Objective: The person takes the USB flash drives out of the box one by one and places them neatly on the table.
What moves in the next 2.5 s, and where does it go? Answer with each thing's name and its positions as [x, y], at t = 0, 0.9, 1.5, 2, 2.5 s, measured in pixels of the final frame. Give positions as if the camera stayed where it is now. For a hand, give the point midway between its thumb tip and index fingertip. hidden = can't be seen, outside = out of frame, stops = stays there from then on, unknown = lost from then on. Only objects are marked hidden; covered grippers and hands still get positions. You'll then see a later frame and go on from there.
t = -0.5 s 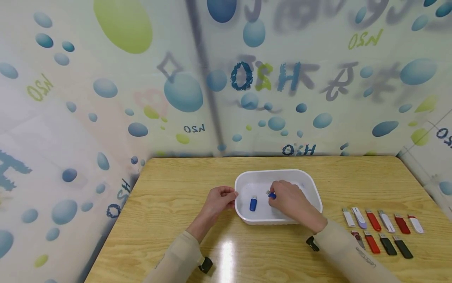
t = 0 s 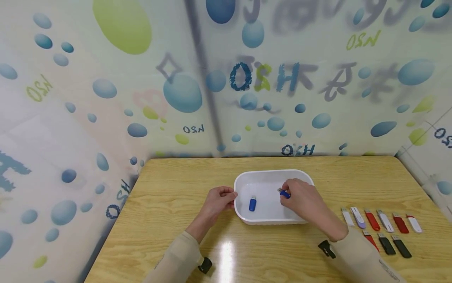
blue USB flash drive: [284, 193] [311, 194] [333, 196] [356, 200] [383, 208]
right hand: [279, 197] [305, 197] [327, 199] [349, 203] [378, 209]

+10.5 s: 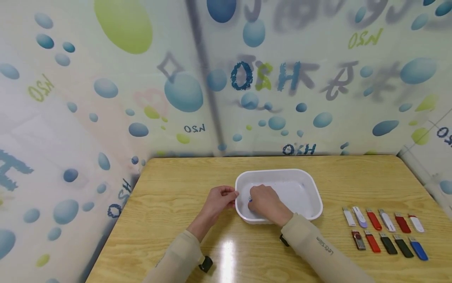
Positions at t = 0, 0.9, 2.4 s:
small blue USB flash drive: [250, 201] [269, 190] [342, 193]
right hand: [250, 203] [265, 196] [335, 197]

